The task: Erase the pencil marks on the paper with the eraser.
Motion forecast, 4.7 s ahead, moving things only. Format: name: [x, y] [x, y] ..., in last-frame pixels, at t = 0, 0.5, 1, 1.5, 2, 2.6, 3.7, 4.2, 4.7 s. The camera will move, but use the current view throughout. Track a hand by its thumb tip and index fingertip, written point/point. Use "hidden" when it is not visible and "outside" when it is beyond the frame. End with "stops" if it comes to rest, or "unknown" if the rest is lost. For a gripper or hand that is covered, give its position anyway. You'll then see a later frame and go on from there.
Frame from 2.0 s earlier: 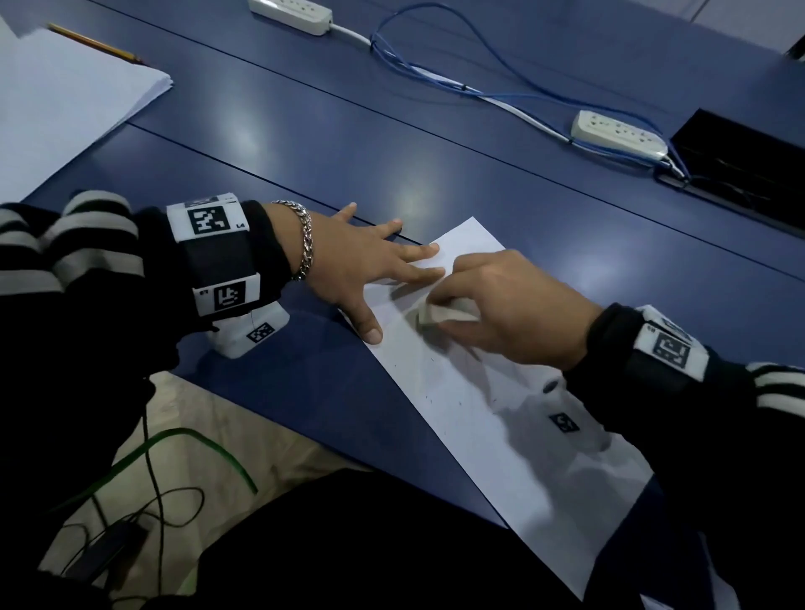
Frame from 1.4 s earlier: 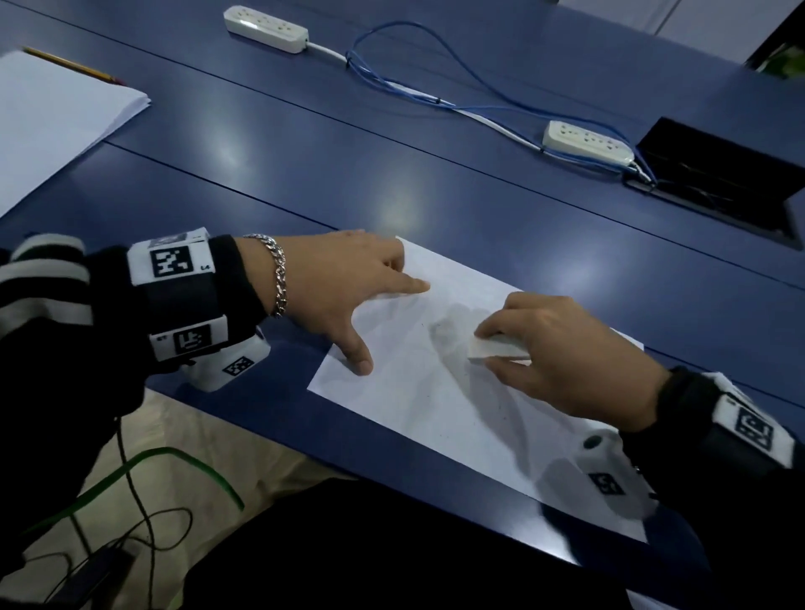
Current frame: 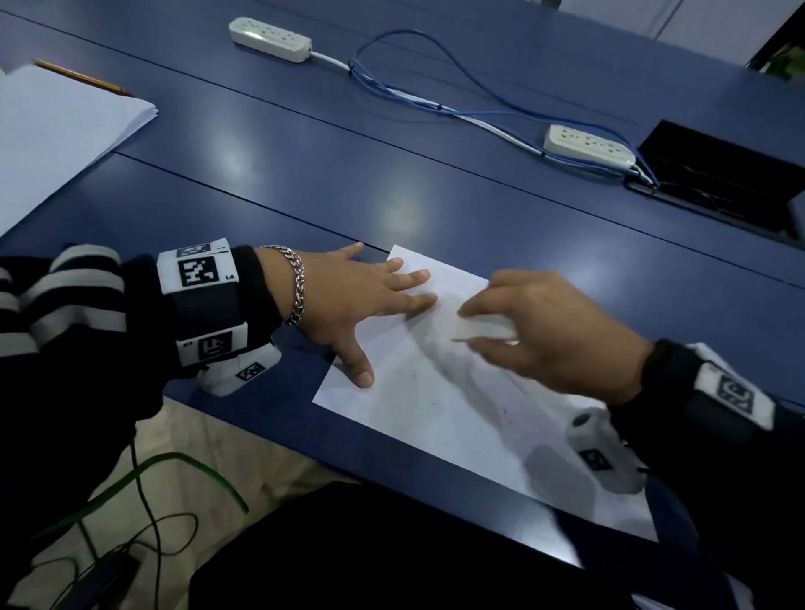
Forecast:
white sheet of paper with pencil marks: [484, 384] [502, 379] [468, 392] [463, 392] [463, 392] [463, 392] [496, 364] [500, 358] [500, 358]
white eraser: [483, 328] [532, 357] [503, 318] [480, 303] [481, 290] [480, 298] [484, 297] [481, 324] [509, 303]
left hand: [369, 382]/[432, 291] [423, 337]/[412, 291] [410, 351]/[448, 255] [408, 354]/[449, 261] [409, 354]/[451, 260] [409, 354]/[450, 261] [409, 350]/[451, 276] stops
right hand: [469, 347]/[464, 326] [516, 371]/[530, 358] [490, 337]/[479, 309] [470, 323]/[462, 302] [472, 305]/[465, 284] [471, 312]/[467, 292] [475, 311]/[472, 293] [471, 340]/[465, 330] [500, 316]/[495, 298]

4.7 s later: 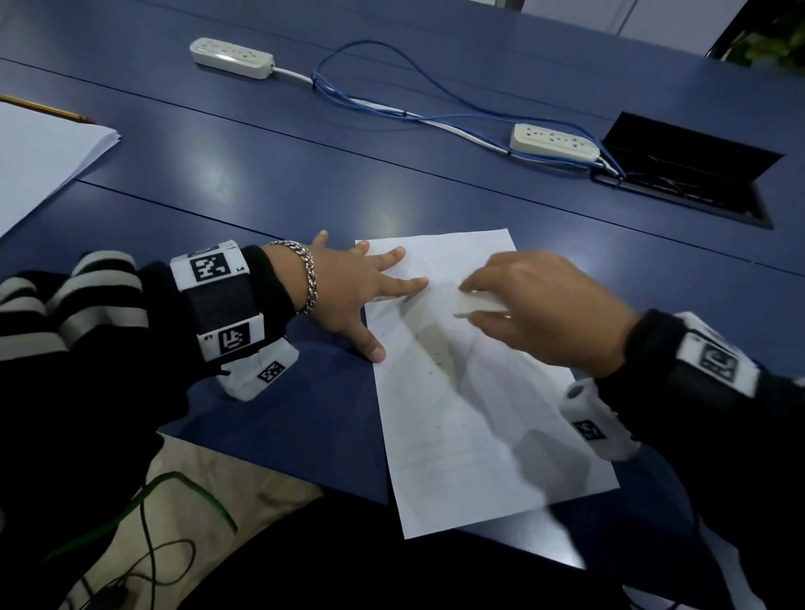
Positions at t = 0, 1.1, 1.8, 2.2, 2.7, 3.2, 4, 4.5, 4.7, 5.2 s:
white sheet of paper with pencil marks: [468, 367] [468, 367] [468, 367] [468, 367] [468, 367] [418, 416] [411, 411] stops
white eraser: [479, 303] [442, 332] [426, 374] [430, 374] [551, 345] [506, 440] [469, 289] [444, 317] [479, 277] [461, 310]
left hand: [386, 358]/[426, 277] [407, 411]/[417, 281] [404, 420]/[417, 283] [405, 418]/[419, 282] [400, 409]/[411, 285] [435, 347]/[440, 265] [423, 358]/[458, 257] stops
right hand: [471, 317]/[466, 299] [434, 347]/[442, 336] [419, 379]/[429, 380] [422, 380]/[434, 382] [533, 356]/[535, 338] [498, 452]/[485, 428] [459, 298]/[471, 294] [442, 331]/[453, 330] [471, 286]/[483, 280] [458, 315]/[465, 312]

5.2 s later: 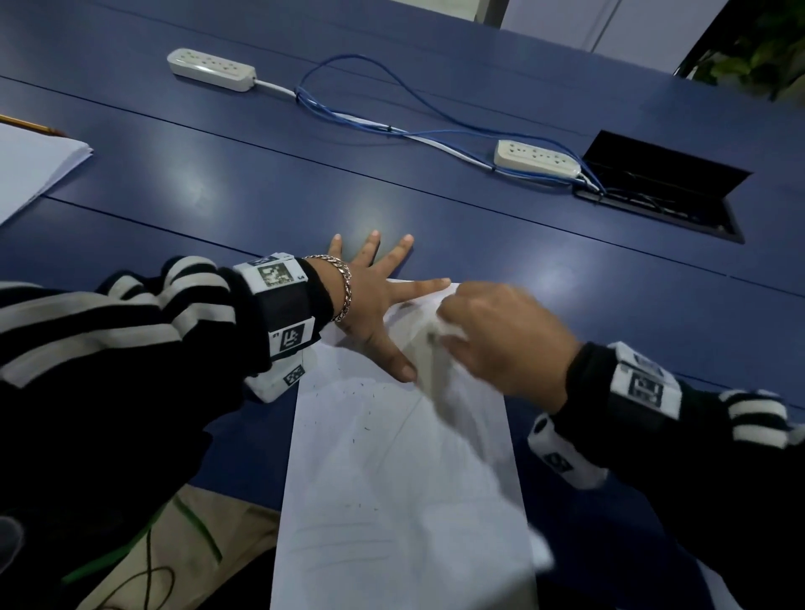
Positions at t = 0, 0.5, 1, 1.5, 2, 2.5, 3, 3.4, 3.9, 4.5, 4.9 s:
white sheet of paper with pencil marks: [401, 434] [401, 434] [401, 434] [396, 435] [398, 436] [398, 436] [398, 436] [398, 436] [398, 436] [398, 436] [414, 415]
white eraser: [450, 330] [435, 346] [482, 294] [481, 301] [473, 321] [491, 304] [512, 292] [489, 314] [446, 339] [571, 294] [505, 425]
left hand: [415, 382]/[447, 274] [417, 384]/[448, 275] [415, 382]/[447, 275] [420, 394]/[444, 280] [418, 395]/[443, 280] [421, 397]/[446, 281] [418, 395]/[446, 282] [412, 402]/[454, 289] [410, 411]/[457, 286] [385, 300]/[404, 254] [356, 431]/[388, 315]
right hand: [447, 335]/[454, 331] [434, 355]/[446, 354] [473, 306]/[483, 298] [476, 313]/[483, 300] [456, 334]/[471, 325] [481, 314]/[493, 302] [502, 306]/[508, 290] [482, 327]/[491, 314] [442, 352]/[449, 338] [577, 304]/[567, 289] [486, 441]/[478, 413]

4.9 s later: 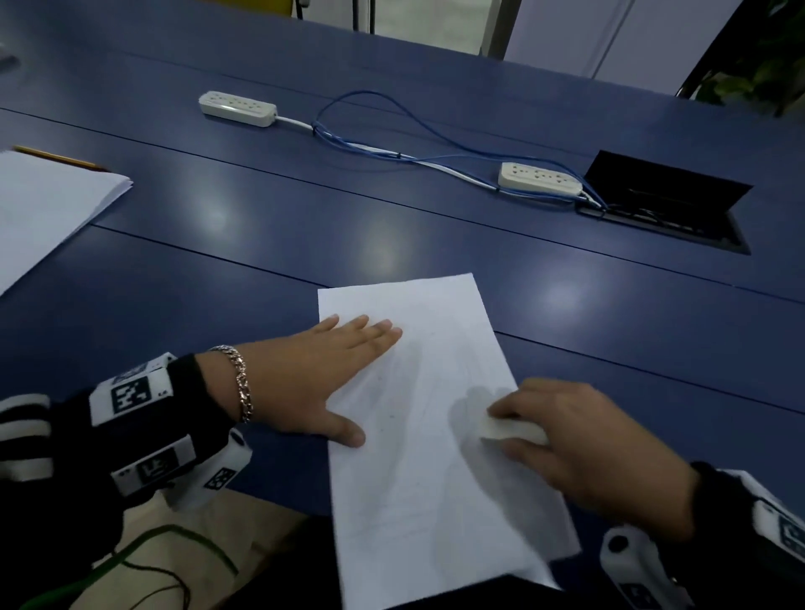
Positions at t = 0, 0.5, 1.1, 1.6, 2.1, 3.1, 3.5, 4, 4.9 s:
white sheet of paper with pencil marks: [425, 421] [442, 401] stops
white eraser: [512, 429] [452, 364] [452, 367] [414, 431] [435, 422] [489, 417] [466, 392] [454, 431] [458, 433]
left hand: [369, 435]/[399, 326] [393, 468]/[422, 331] [391, 472]/[420, 326] [391, 473]/[419, 328] [393, 472]/[420, 329] [410, 465]/[440, 332] [404, 472]/[439, 326] stops
right hand: [493, 444]/[485, 418] [443, 375]/[445, 361] [446, 374]/[455, 370] [426, 442]/[427, 444] [421, 432]/[437, 431] [477, 426]/[471, 405] [447, 408]/[455, 391] [453, 451]/[459, 447] [446, 444]/[460, 441]

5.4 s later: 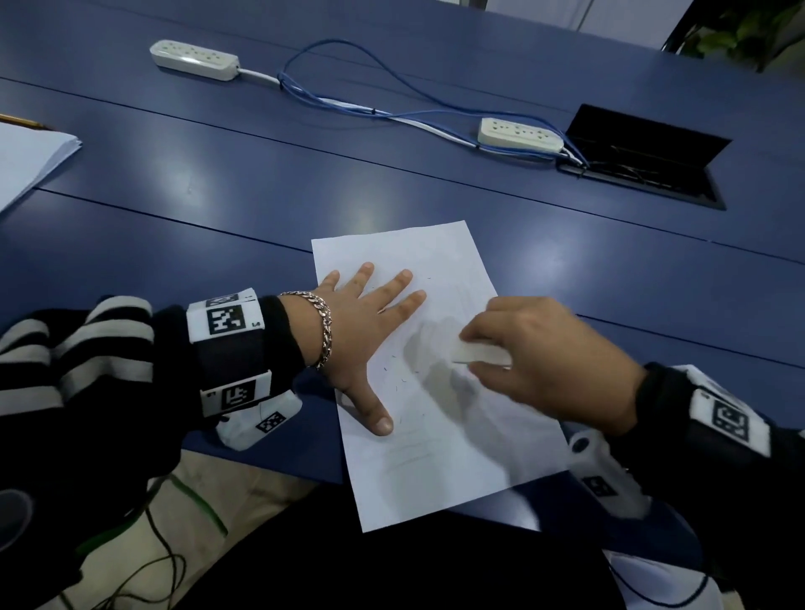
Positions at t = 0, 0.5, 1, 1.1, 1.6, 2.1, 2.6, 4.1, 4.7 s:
white sheet of paper with pencil marks: [426, 361] [423, 380] [420, 380] [420, 380] [420, 380] [420, 380] [420, 380] [398, 321] [397, 321]
white eraser: [481, 353] [447, 358] [452, 319] [451, 318] [453, 360] [466, 324] [552, 341] [460, 402] [461, 388]
left hand: [383, 431]/[418, 290] [399, 419]/[433, 286] [400, 419]/[422, 275] [401, 419]/[421, 274] [402, 422]/[421, 277] [402, 420]/[422, 275] [413, 341]/[444, 237] [406, 416]/[464, 328] [406, 416]/[463, 325]
right hand: [469, 372]/[465, 352] [430, 374]/[442, 361] [438, 331]/[441, 324] [438, 329]/[442, 321] [436, 368]/[443, 365] [455, 339]/[456, 329] [538, 351]/[534, 324] [447, 415]/[459, 402] [455, 395]/[466, 391]

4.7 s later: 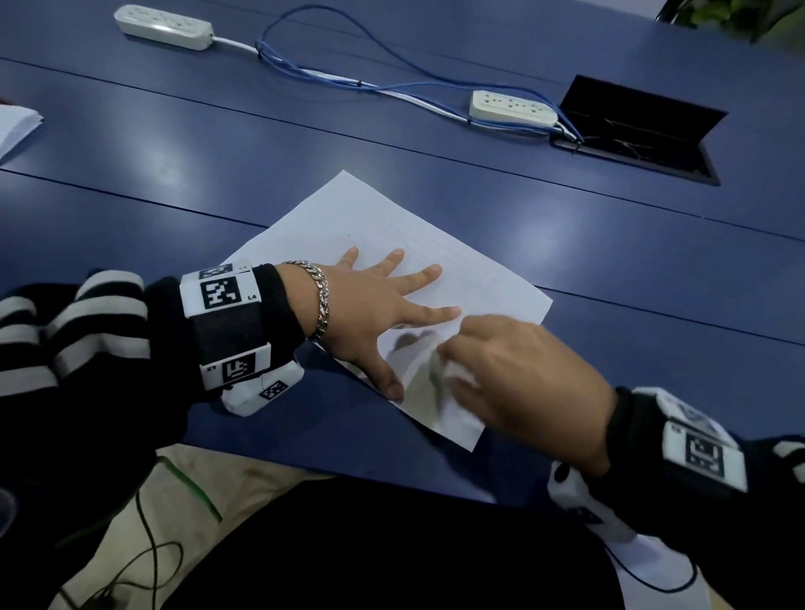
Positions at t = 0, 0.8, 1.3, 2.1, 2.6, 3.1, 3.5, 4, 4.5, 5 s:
white sheet of paper with pencil marks: [389, 303] [379, 279] [379, 280] [374, 284] [367, 293] [367, 290] [367, 290] [367, 290] [367, 290] [375, 269]
white eraser: [455, 371] [454, 368] [463, 332] [488, 359] [491, 337] [460, 348] [463, 347] [463, 326] [435, 369] [479, 322]
left hand: [399, 400]/[457, 307] [409, 368]/[454, 301] [406, 368]/[453, 293] [393, 368]/[441, 294] [384, 382]/[456, 284] [385, 385]/[459, 277] [385, 386]/[459, 278] [382, 385]/[458, 278] [383, 388]/[459, 279] [392, 359]/[449, 283]
right hand: [450, 378]/[460, 374] [447, 381]/[448, 368] [445, 349]/[453, 336] [475, 368]/[470, 351] [480, 349]/[471, 332] [454, 359]/[466, 353] [454, 354]/[471, 355] [460, 338]/[472, 332] [450, 377]/[456, 375] [459, 331]/[469, 322]

